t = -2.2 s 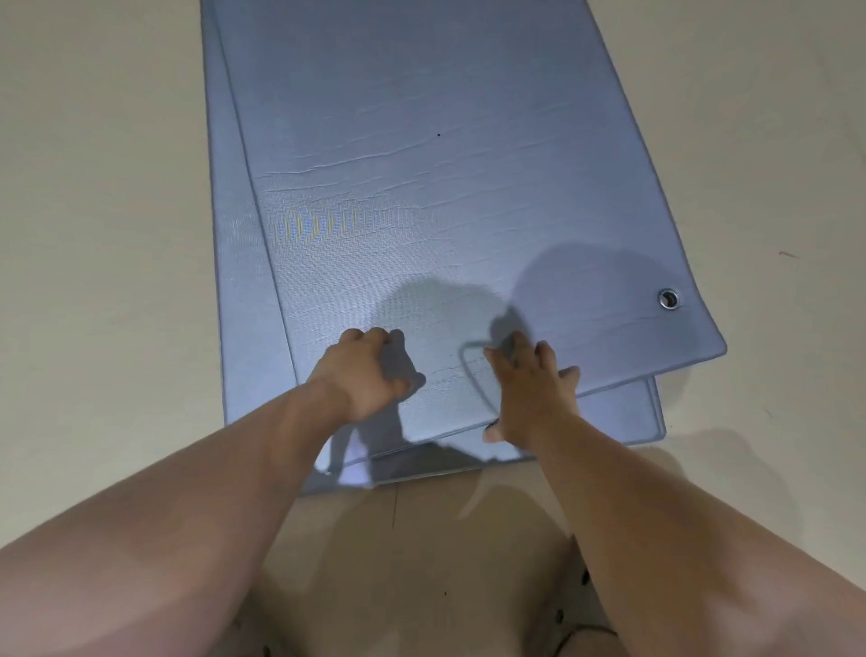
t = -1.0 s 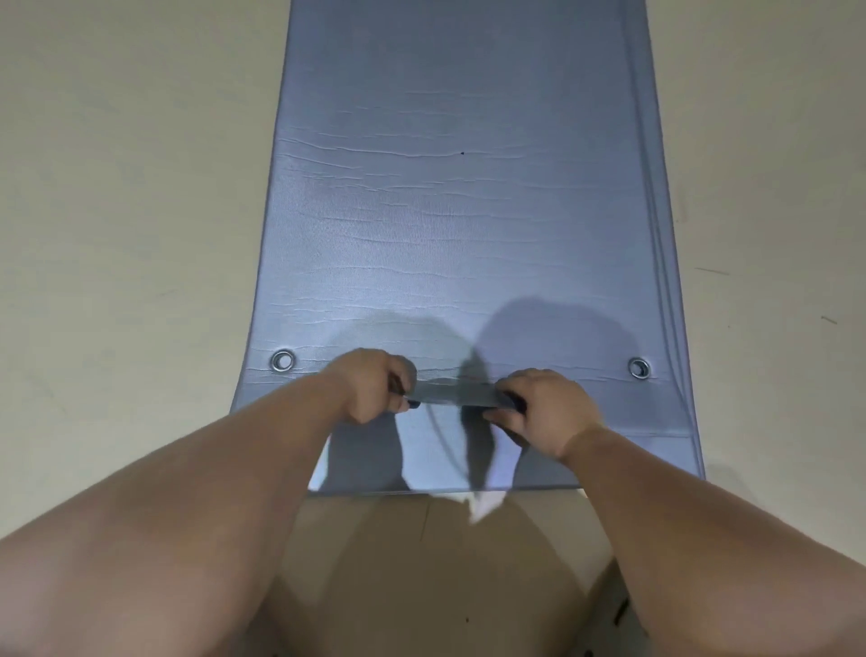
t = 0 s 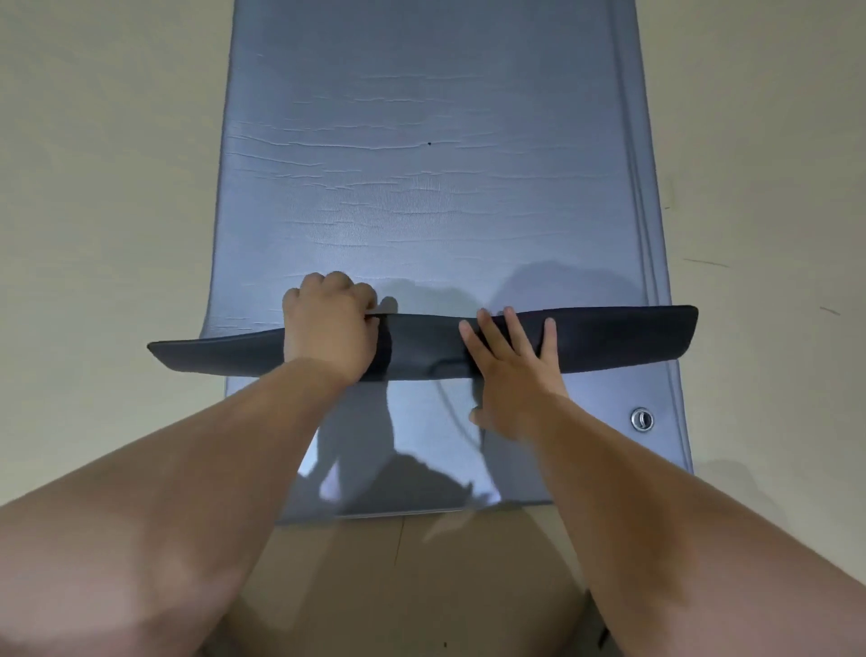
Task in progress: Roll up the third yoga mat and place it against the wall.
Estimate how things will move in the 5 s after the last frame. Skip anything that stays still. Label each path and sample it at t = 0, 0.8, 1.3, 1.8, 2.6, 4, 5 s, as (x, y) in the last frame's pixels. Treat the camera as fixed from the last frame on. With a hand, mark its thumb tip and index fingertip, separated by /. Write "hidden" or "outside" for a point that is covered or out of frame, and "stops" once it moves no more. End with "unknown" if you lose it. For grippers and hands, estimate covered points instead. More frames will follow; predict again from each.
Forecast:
blue-grey yoga mat with black underside: (430, 203) (427, 211) (416, 209) (413, 221) (412, 223) (416, 210) (412, 176)
left hand: (366, 311)/(364, 308) (374, 368)/(391, 335) (368, 382)/(380, 379) (366, 373)/(363, 373) (376, 404)/(377, 359) (424, 391)/(391, 284) (433, 355)/(407, 250)
right hand: (467, 397)/(468, 312) (497, 358)/(465, 313) (488, 381)/(461, 358) (468, 384)/(472, 338) (464, 386)/(447, 332) (465, 322)/(460, 275) (446, 307)/(449, 231)

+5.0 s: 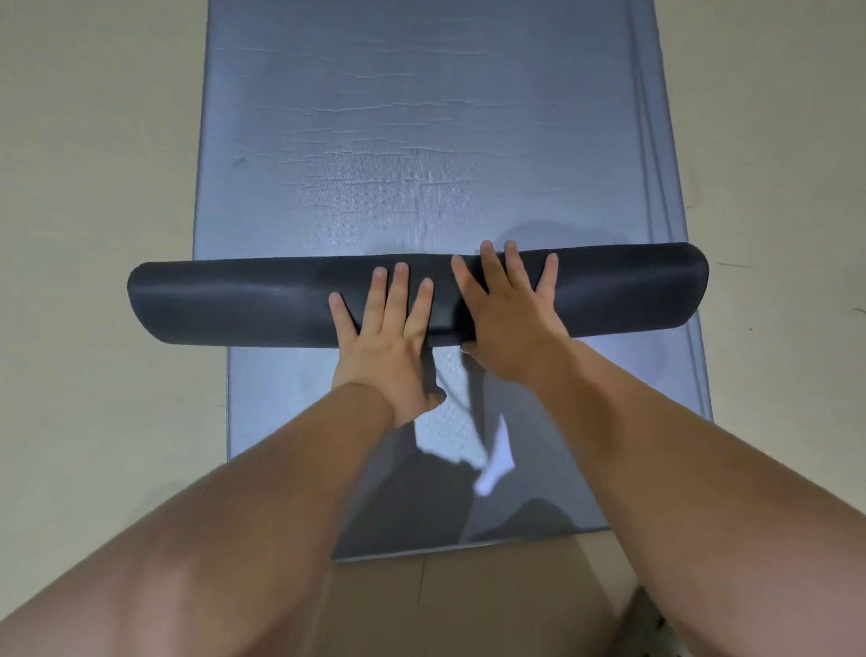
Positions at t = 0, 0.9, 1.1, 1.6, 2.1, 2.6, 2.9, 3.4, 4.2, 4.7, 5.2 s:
blue-grey yoga mat with black underside: (419, 190) (426, 182) (430, 192) (434, 214) (436, 182) (437, 144) (434, 136) (436, 150) (435, 234) (429, 198) (436, 172)
left hand: (449, 383)/(418, 274) (459, 376)/(427, 267) (429, 439)/(398, 338) (450, 437)/(406, 322) (474, 369)/(422, 228) (444, 349)/(413, 216) (436, 320)/(417, 193) (417, 326)/(418, 245) (451, 484)/(411, 337) (476, 388)/(427, 247) (468, 327)/(429, 166)
right hand: (461, 329)/(461, 247) (487, 335)/(459, 262) (499, 364)/(455, 297) (487, 393)/(456, 303) (465, 393)/(501, 292) (465, 323)/(489, 209) (481, 303)/(473, 206) (511, 315)/(467, 239) (498, 422)/(453, 343) (479, 370)/(497, 280) (460, 375)/(516, 249)

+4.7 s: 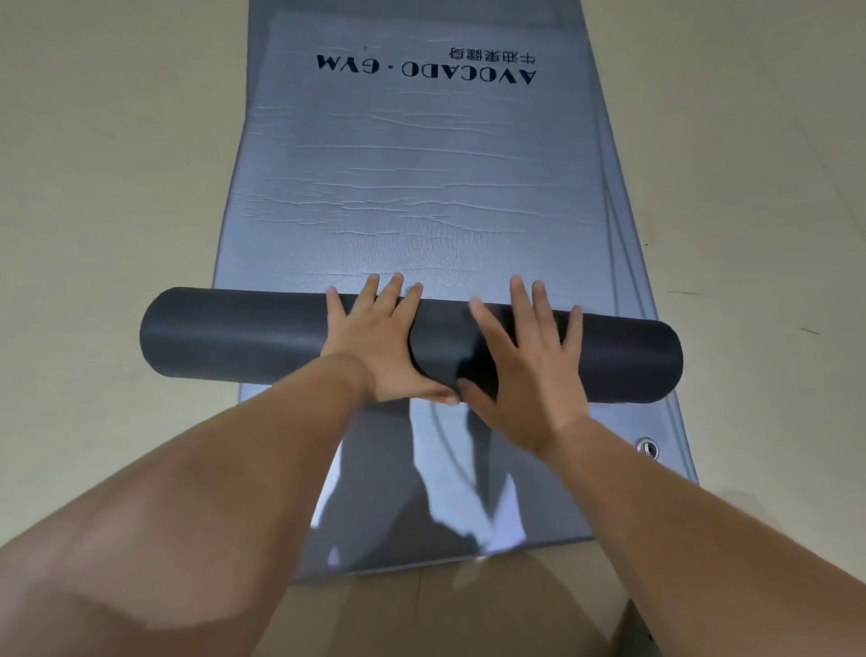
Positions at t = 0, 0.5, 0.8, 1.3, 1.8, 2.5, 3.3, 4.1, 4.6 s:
blue-grey yoga mat with black underside: (417, 237) (422, 217) (426, 210) (423, 190) (421, 157) (420, 163) (426, 300) (431, 263) (432, 238)
left hand: (461, 395)/(417, 279) (452, 342)/(416, 213) (438, 386)/(388, 282) (440, 322)/(399, 202) (411, 287)/(403, 164) (398, 254)/(407, 176) (394, 410)/(412, 326) (420, 339)/(431, 257) (463, 345)/(429, 220)
right hand: (463, 381)/(476, 302) (449, 390)/(491, 278) (449, 359)/(484, 251) (452, 329)/(463, 235) (447, 285)/(455, 159) (481, 256)/(447, 174) (502, 421)/(464, 343) (451, 379)/(474, 272) (469, 366)/(483, 251)

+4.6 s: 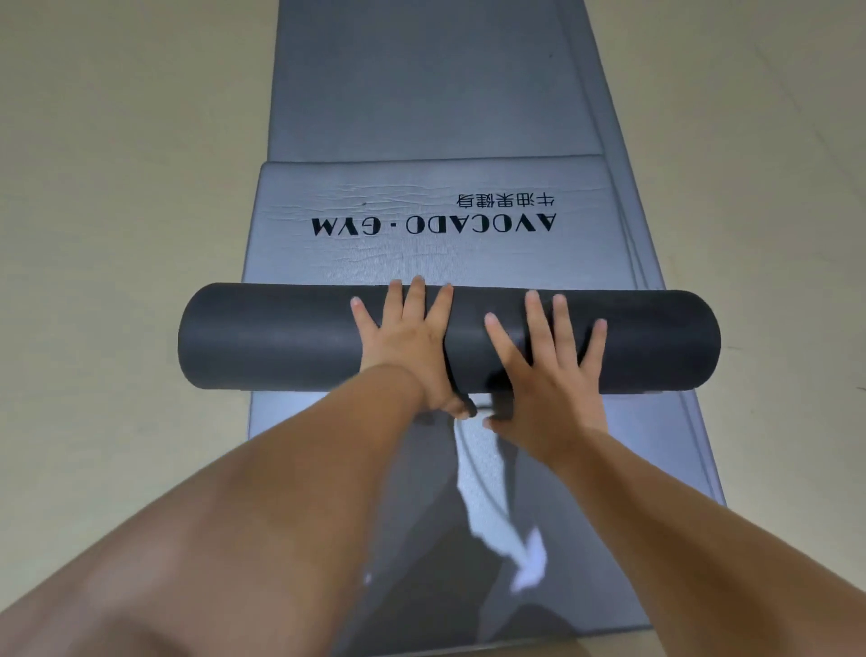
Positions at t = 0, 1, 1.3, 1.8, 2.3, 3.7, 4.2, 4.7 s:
blue-grey yoga mat with black underside: (444, 298) (447, 302) (426, 385) (419, 396) (417, 366) (427, 270) (430, 258) (425, 329)
left hand: (476, 411)/(441, 279) (408, 356)/(445, 279) (391, 451)/(431, 369) (441, 500)/(426, 365) (446, 428)/(436, 319) (440, 336)/(416, 206) (427, 313)/(422, 206) (393, 371)/(411, 286)
right hand: (483, 431)/(497, 313) (489, 370)/(488, 279) (483, 463)/(474, 372) (488, 470)/(465, 354) (479, 473)/(494, 350) (464, 338)/(481, 208) (486, 310)/(477, 206) (469, 390)/(471, 299)

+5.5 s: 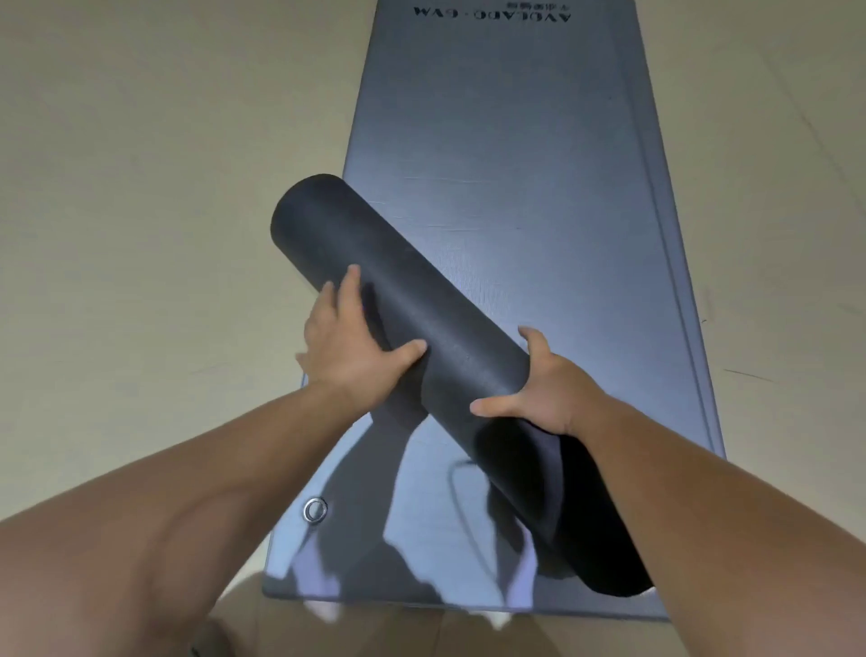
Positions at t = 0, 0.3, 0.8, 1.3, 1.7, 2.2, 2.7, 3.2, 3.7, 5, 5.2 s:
blue-grey yoga mat with black underside: (457, 373) (458, 391) (446, 277) hidden hidden hidden hidden hidden outside outside outside
left hand: (424, 343)/(356, 265) (451, 362)/(424, 375) (457, 288)/(409, 265) unknown
right hand: (469, 408)/(511, 331) (462, 419)/(474, 348) (459, 362)/(481, 285) unknown

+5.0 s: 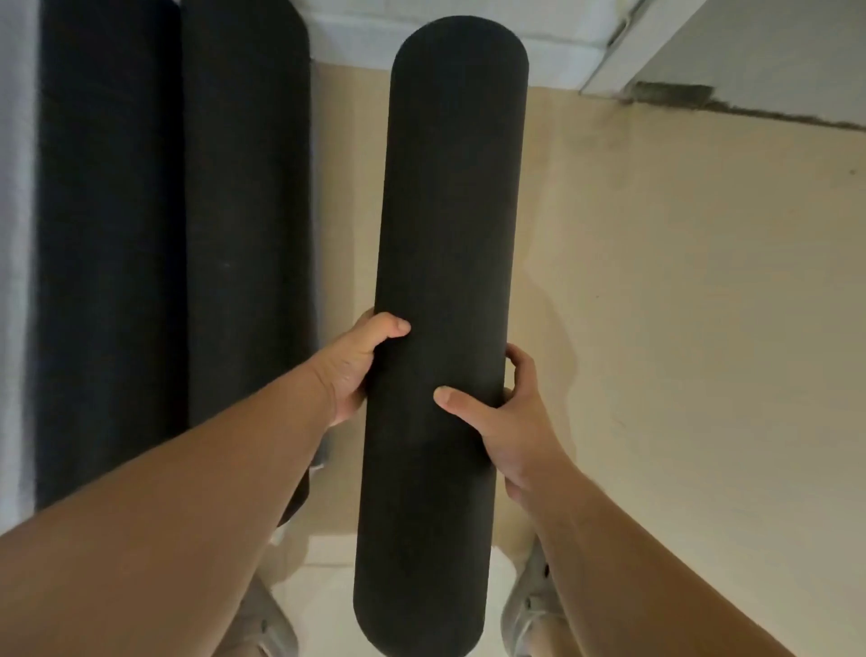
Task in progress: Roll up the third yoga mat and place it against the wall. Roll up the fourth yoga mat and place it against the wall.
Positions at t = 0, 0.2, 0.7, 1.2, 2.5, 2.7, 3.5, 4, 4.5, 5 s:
blue-grey yoga mat with black underside: (440, 339) (408, 307) (402, 304) (352, 251) (381, 286) (381, 286) (381, 286) hidden hidden hidden
left hand: (417, 321)/(416, 322) (390, 292)/(381, 293) (390, 330)/(344, 300) (339, 305)/(341, 260) unknown
right hand: (432, 396)/(491, 345) (402, 349)/(461, 313) (392, 345)/(446, 303) (334, 308)/(424, 243) unknown

